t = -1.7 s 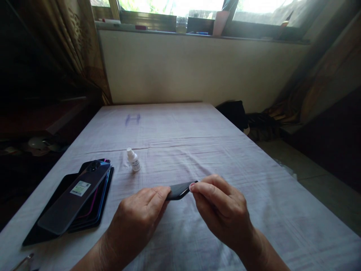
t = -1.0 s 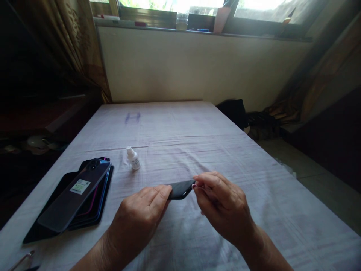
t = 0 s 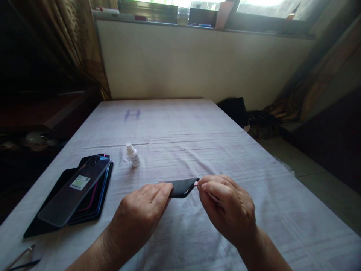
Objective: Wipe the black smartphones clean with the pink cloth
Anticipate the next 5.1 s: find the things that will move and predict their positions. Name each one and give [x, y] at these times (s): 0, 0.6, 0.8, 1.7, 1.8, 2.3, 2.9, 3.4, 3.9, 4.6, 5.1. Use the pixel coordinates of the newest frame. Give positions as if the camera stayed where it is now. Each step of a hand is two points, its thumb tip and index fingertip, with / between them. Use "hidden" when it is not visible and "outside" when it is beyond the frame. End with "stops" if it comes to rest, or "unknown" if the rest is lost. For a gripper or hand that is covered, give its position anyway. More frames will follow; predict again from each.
black Vivo smartphone: [174, 189] [174, 188] [173, 187] [176, 185] [180, 184] [181, 182] [165, 190] [164, 193] [164, 191] [167, 190] [167, 189]
small pink cloth: [203, 189] [211, 191] [214, 188] [205, 207] [204, 206] [198, 199] [195, 198] [187, 204] [192, 198] [177, 208] [178, 207]
left hand: [167, 197]/[172, 187] [167, 197]/[171, 187] [165, 195]/[170, 186] [167, 190]/[171, 191] [170, 187]/[173, 193] [173, 186]/[175, 192] [147, 203]/[152, 195] [147, 206]/[152, 198] [146, 205]/[152, 196] [146, 206]/[154, 198] [148, 206]/[156, 198]
right hand: [204, 188]/[200, 192] [203, 185]/[202, 187] [207, 181]/[207, 181] [202, 184]/[197, 179] [200, 183]/[194, 177] [198, 179]/[190, 172] [195, 179]/[187, 174] [189, 187]/[179, 180] [195, 180]/[186, 170] [182, 192]/[169, 181] [182, 190]/[170, 179]

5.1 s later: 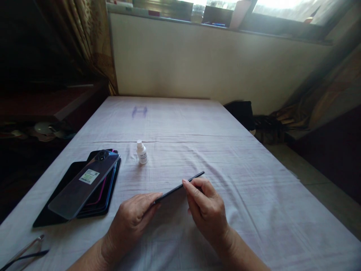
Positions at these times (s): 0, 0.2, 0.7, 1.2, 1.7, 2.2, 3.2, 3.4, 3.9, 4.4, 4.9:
black Vivo smartphone: [176, 189] [176, 187] [174, 186] [168, 199] [180, 208] [182, 214] [172, 197] [172, 195] [170, 194] stops
small pink cloth: [189, 209] [189, 213] [192, 225] [210, 216] [207, 211] [208, 210] [200, 180] [200, 179] [190, 175] [190, 182] [187, 175]
left hand: [157, 204]/[165, 197] [158, 202]/[164, 194] [173, 192]/[180, 184] [172, 177]/[170, 164] [195, 184]/[183, 174] [191, 190]/[191, 184] [179, 182]/[181, 171] [172, 208]/[170, 179] [159, 206]/[166, 179] [158, 207]/[159, 182] [159, 207]/[160, 182]
right hand: [193, 191]/[181, 179] [191, 192]/[180, 181] [192, 193]/[182, 181] [209, 188]/[205, 176] [207, 186]/[199, 176] [206, 185]/[194, 179] [203, 182]/[197, 183] [205, 185]/[199, 182] [194, 175]/[188, 176] [198, 182]/[189, 184] [192, 174]/[185, 176]

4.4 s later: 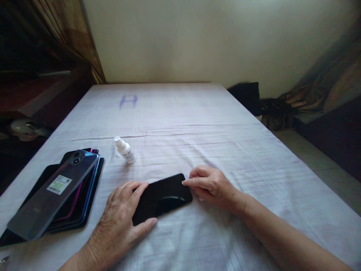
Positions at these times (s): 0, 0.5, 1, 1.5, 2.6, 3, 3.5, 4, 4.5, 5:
black Vivo smartphone: [159, 198] [159, 198] [159, 198] [159, 199] [154, 191] [157, 195] stops
small pink cloth: [184, 183] [181, 175] [184, 188] [182, 183] [207, 188] [205, 189] [201, 188] [180, 174] [185, 188] [180, 175]
left hand: [148, 212]/[148, 184] [149, 213]/[149, 185] [149, 213]/[149, 185] [150, 213]/[148, 185] [141, 184]/[139, 194] [144, 183]/[145, 184] [154, 211]/[151, 182] stops
right hand: [194, 183]/[183, 186] [187, 173]/[179, 175] [192, 186]/[183, 192] [190, 181]/[182, 187] [195, 171]/[191, 172] [194, 173]/[189, 173] [191, 171]/[186, 172] [186, 177]/[178, 177] [193, 189]/[184, 193] [186, 176]/[179, 177]

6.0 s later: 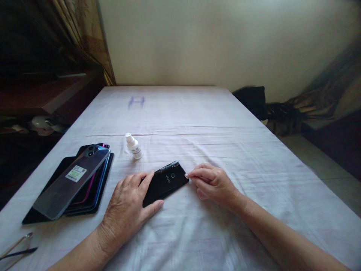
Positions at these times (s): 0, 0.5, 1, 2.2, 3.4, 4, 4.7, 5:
black Vivo smartphone: [161, 185] [161, 185] [164, 181] [173, 186] [201, 181] [186, 186] [199, 180] [184, 186]
small pink cloth: [187, 176] [187, 174] [179, 176] [189, 199] [203, 205] [216, 201] [222, 193] [212, 190]
left hand: [157, 196]/[154, 173] [153, 200]/[153, 181] [158, 197]/[157, 184] [167, 206]/[171, 193] [193, 189]/[206, 173] [175, 199]/[186, 186] [200, 189]/[202, 175] [173, 196]/[179, 184]
right hand: [192, 176]/[187, 178] [193, 176]/[186, 176] [188, 182]/[176, 179] [191, 187]/[177, 181] [202, 185]/[194, 181] [214, 176]/[209, 170] [220, 175]/[211, 168] [206, 171]/[197, 170]

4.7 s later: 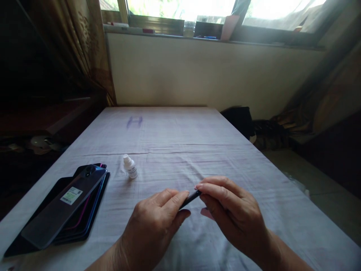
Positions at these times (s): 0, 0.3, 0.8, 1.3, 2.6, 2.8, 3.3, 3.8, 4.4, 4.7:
black Vivo smartphone: [187, 201] [175, 206] [164, 215] [170, 210] [242, 158] [241, 160] [243, 162] stops
small pink cloth: [206, 212] [202, 210] [198, 211] [182, 235] hidden hidden hidden hidden hidden hidden
purple-grey smartphone with white sticker: [66, 205] [66, 205] [66, 205] [66, 205] [66, 205] [66, 205] [66, 205] [66, 205] [71, 201] [60, 210]
left hand: [190, 210]/[192, 195] [166, 217]/[172, 205] [150, 234]/[155, 220] [154, 224]/[163, 216] [155, 196]/[160, 183] [155, 195]/[160, 183] [154, 197]/[160, 187] [107, 213]/[113, 197] [80, 202]/[68, 185] [64, 219]/[58, 192]
right hand: [206, 195]/[197, 189] [196, 190]/[188, 190] [194, 194]/[185, 195] [178, 214]/[168, 213] [248, 167]/[241, 162] [240, 174]/[235, 167] [247, 175]/[240, 171] [202, 175]/[199, 171] [204, 181]/[200, 176] [203, 181]/[199, 177]

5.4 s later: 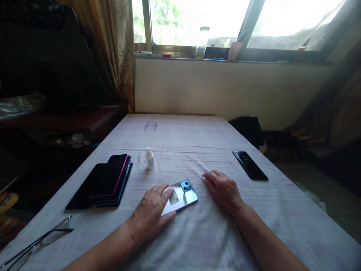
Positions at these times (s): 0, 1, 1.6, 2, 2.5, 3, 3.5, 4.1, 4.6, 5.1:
small pink cloth: [203, 176] [192, 185] [192, 191] [200, 180] [207, 187] [199, 178] [194, 181] stops
purple-grey smartphone with white sticker: [173, 199] [171, 192] [171, 192] [174, 184] [177, 185] [177, 187] stops
left hand: [170, 212]/[174, 192] [166, 204]/[175, 190] [168, 204]/[174, 189] [173, 191]/[173, 186] [177, 173]/[175, 179] [179, 198]/[178, 176] [178, 197]/[179, 176] [178, 197]/[179, 178] [182, 198]/[179, 179] [176, 200]/[178, 178]
right hand: [206, 177]/[203, 177] [197, 186]/[190, 185] [199, 195]/[192, 194] [205, 182]/[198, 180] [205, 180]/[199, 179] [203, 180]/[196, 177] [202, 184]/[193, 182] [201, 184]/[193, 182] [200, 180]/[193, 179] [201, 184]/[193, 181]

